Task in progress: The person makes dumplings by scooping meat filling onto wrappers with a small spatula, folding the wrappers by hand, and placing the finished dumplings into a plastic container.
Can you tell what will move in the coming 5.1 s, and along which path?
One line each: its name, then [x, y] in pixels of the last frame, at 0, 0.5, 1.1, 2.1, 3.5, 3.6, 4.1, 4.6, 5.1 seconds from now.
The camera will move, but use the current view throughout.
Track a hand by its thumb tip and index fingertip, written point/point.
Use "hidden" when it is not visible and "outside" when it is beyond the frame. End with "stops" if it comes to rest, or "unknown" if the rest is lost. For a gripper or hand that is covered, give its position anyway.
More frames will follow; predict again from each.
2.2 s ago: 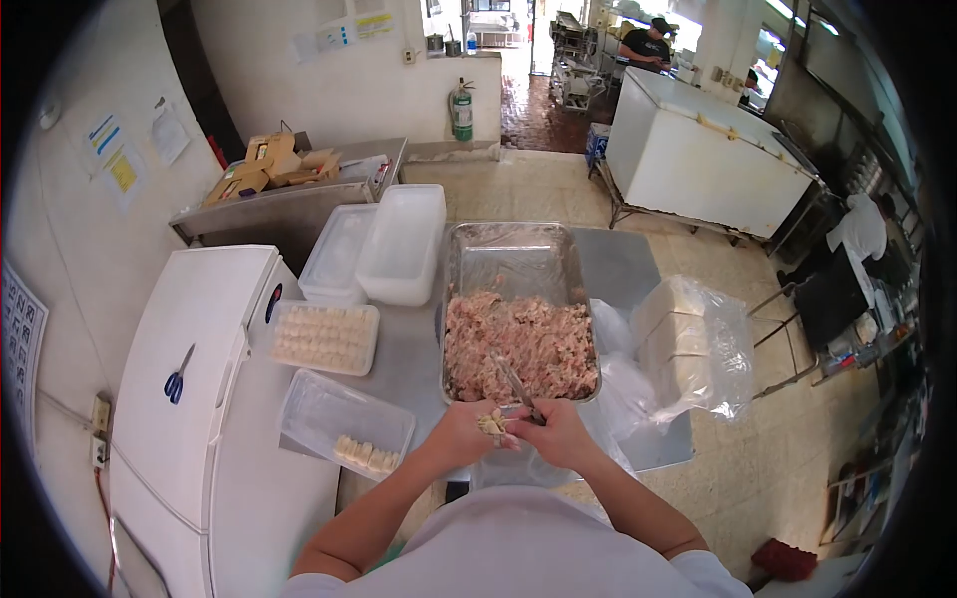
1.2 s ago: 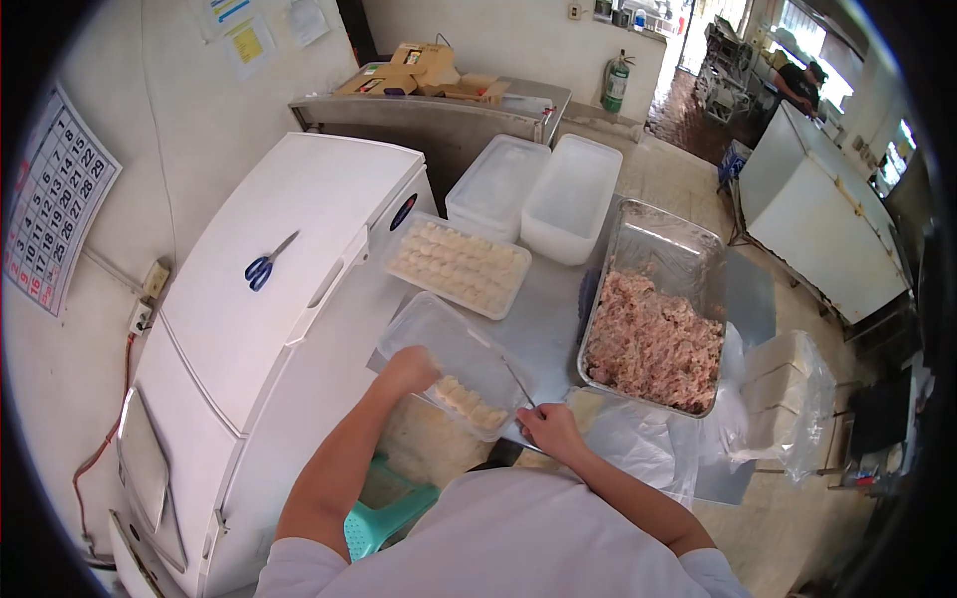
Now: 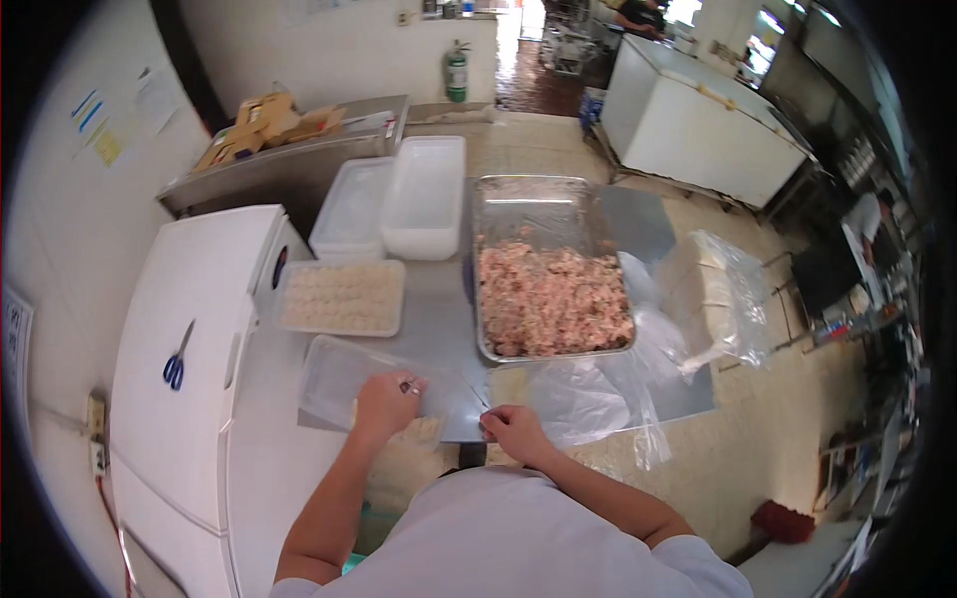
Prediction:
small metal spatula: [478, 398] [624, 348] [636, 360] stops
stack of square wrappers: hidden hidden hidden hidden [701, 374] [667, 381] [559, 395] stops
thin clear plastic sheet: [576, 401] [576, 401] [576, 401] [576, 401] [576, 401] [576, 401] [576, 401] [576, 401] [603, 393]
left hand: [424, 383]/[415, 386] [573, 412]/[564, 412] [644, 397]/[633, 396] [688, 395]/[680, 395] [689, 384]/[681, 369] [651, 389]/[637, 369] [561, 410]/[544, 388] [552, 399]/[548, 391] [547, 440]/[535, 435]
right hand: [485, 418]/[487, 425] [647, 383]/[642, 372] [743, 312]/[754, 295] [697, 290]/[712, 271] [729, 361]/[693, 340] [692, 369]/[660, 354] [566, 399]/[567, 390] [578, 421]/[582, 400] [570, 424]/[572, 415]

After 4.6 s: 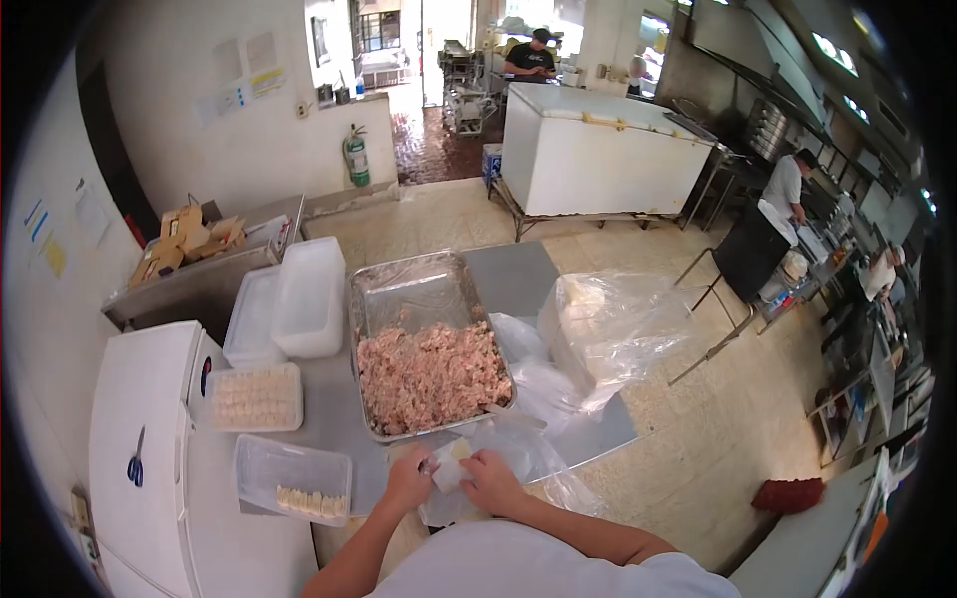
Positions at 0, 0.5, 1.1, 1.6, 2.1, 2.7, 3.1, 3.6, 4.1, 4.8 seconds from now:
thin clear plastic sheet: [493, 453] [489, 454] [481, 466] [476, 473] [471, 478] [459, 487] [454, 487] [471, 489] [471, 487] [481, 483]
left hand: [437, 467]/[432, 461] [439, 504]/[430, 501] [429, 498]/[426, 496] [424, 495]/[415, 482] [423, 492]/[415, 480] [411, 490]/[403, 486] [430, 472]/[429, 449] [438, 473]/[420, 451] [456, 484]/[440, 443] [464, 481]/[451, 439]
right hand: [464, 484]/[464, 464] [459, 487]/[459, 479] [483, 502]/[482, 500] [481, 484]/[484, 473] [464, 484]/[469, 479] [476, 465]/[482, 465] [446, 464]/[450, 455] [494, 474]/[500, 471] [480, 473]/[481, 472] [495, 449]/[489, 435]

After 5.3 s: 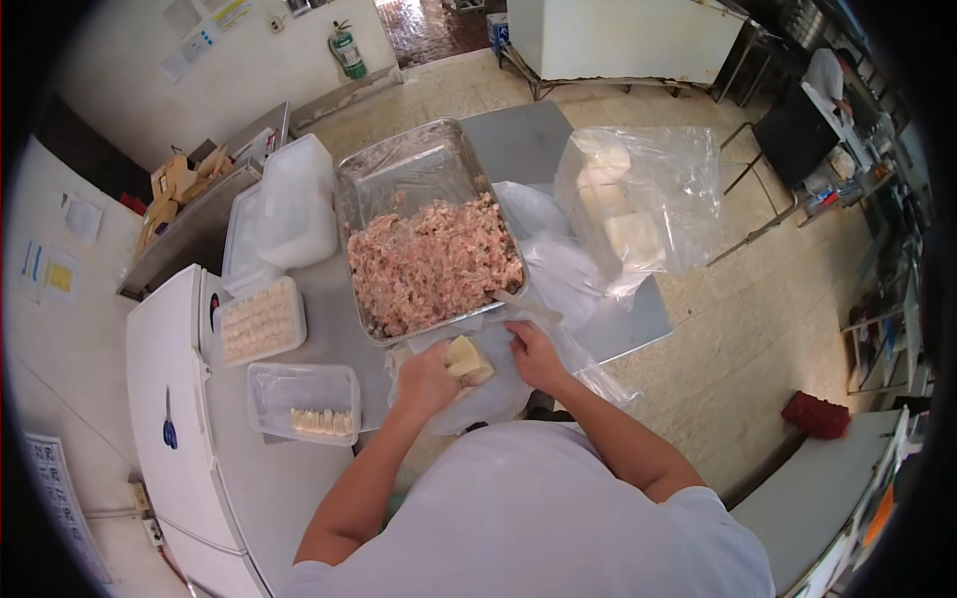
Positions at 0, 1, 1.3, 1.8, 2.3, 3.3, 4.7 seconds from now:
left hand: [477, 392]/[449, 350] [485, 373]/[458, 335] [477, 371]/[449, 335] [469, 375]/[446, 343] [468, 379]/[459, 364] [461, 375]/[459, 372] [372, 365]/[382, 351]
right hand: [516, 343]/[507, 326] [517, 373]/[510, 336] [522, 370]/[512, 334] [526, 371]/[512, 336] [522, 371]/[511, 338] [488, 377]/[491, 378] [486, 374]/[496, 375]

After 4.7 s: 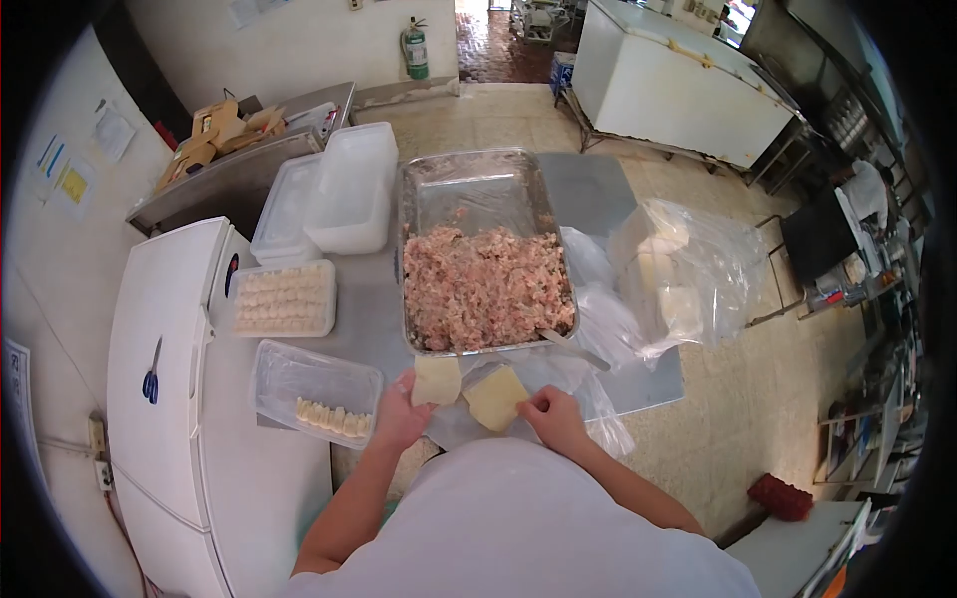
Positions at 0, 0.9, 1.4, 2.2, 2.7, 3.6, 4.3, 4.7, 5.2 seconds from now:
small metal spatula: [574, 348] [558, 327] [547, 331] [497, 343] [503, 344] [530, 327] [550, 349] [511, 351] [514, 342]
dumpling wrapper: [437, 380] [429, 400] [437, 391] [468, 337] [471, 340] [484, 344] [485, 334] [492, 327] [477, 335]
left hand: [415, 376]/[427, 364] [405, 384]/[432, 376] [411, 373]/[442, 366] [440, 317]/[468, 316] [443, 317]/[473, 315] [458, 321]/[488, 321] [453, 311]/[492, 312] [457, 316]/[493, 308] [446, 308]/[484, 310]
right hand: [526, 406]/[534, 409] [582, 340]/[580, 337] [571, 334]/[559, 332] [542, 366]/[521, 351] [548, 369]/[528, 354] [565, 359]/[550, 341] [582, 384]/[573, 363] [549, 387]/[535, 366] [564, 376]/[543, 353]

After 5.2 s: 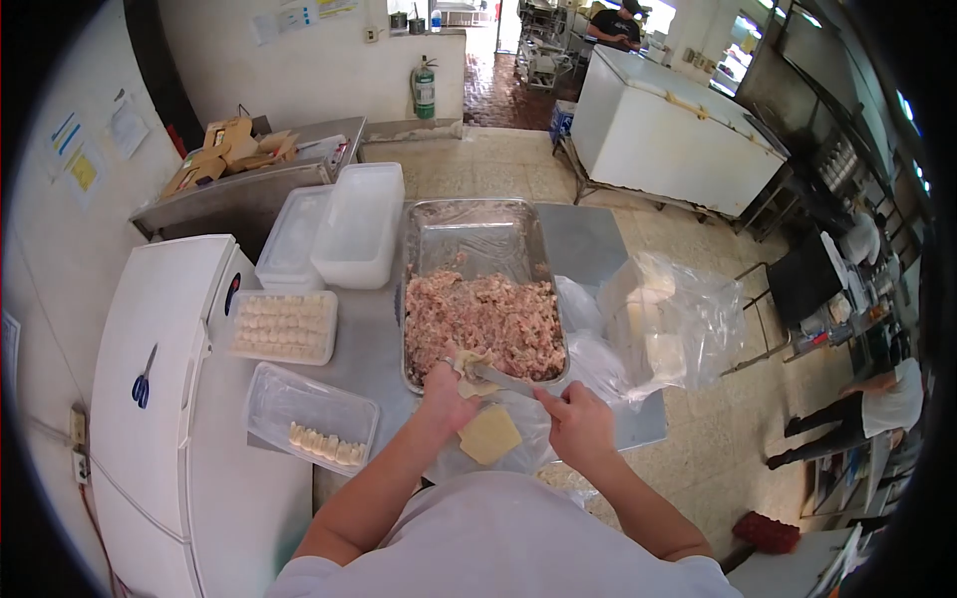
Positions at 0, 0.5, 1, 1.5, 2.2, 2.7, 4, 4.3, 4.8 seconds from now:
small metal spatula: [510, 381] [502, 391] [489, 391] [501, 366] [465, 370] [417, 390] [553, 375] [560, 371] [525, 354]
dumpling wrapper: [474, 374] [473, 356] [450, 371] [466, 402] [341, 405] [281, 421] [284, 430] stops
dumpling wrapper: hidden hidden hidden hidden hidden hidden hidden [493, 439] [447, 419]
left hand: [446, 346]/[482, 350] [442, 334]/[475, 344] [470, 390]/[460, 372] [494, 416]/[479, 406] [347, 392]/[358, 401] [283, 419]/[272, 420] [508, 450]/[503, 436] [485, 429]/[486, 423] [435, 407]/[449, 403]
right hand: [556, 414]/[537, 392] [522, 419]/[513, 399] [527, 413]/[511, 400] [492, 410]/[488, 406] [458, 412]/[457, 415] [425, 431]/[426, 432] [547, 410]/[544, 410] [570, 406]/[561, 402] [560, 369]/[550, 363]

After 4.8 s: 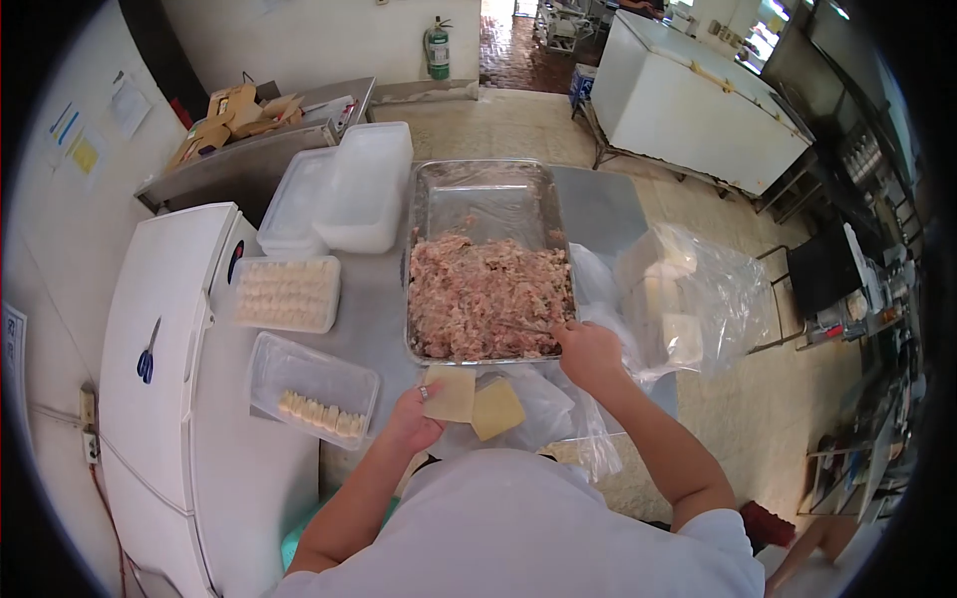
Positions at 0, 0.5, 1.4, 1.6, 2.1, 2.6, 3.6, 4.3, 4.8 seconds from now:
small metal spatula: [534, 327] [534, 351] [495, 351] [499, 354] [482, 377] [466, 380] [395, 360] [357, 372] [382, 365]
dumpling wrapper: [449, 393] [429, 390] [463, 341] [452, 338] [456, 336] [428, 363] [334, 395] [270, 389] [269, 393]
left hand: [436, 381]/[451, 376] [411, 372]/[436, 367] [440, 325]/[460, 317] [432, 322]/[453, 315] [422, 325]/[443, 326] [442, 385]/[435, 363] [346, 387]/[354, 401] [274, 394]/[267, 392] [273, 399]/[264, 391]
right hand: [570, 346]/[560, 339] [566, 362]/[562, 362] [537, 383]/[515, 361] [544, 393]/[525, 366] [499, 402]/[484, 387] [517, 401]/[496, 385] [399, 402]/[402, 401] [362, 409]/[368, 409] [387, 403]/[390, 403]

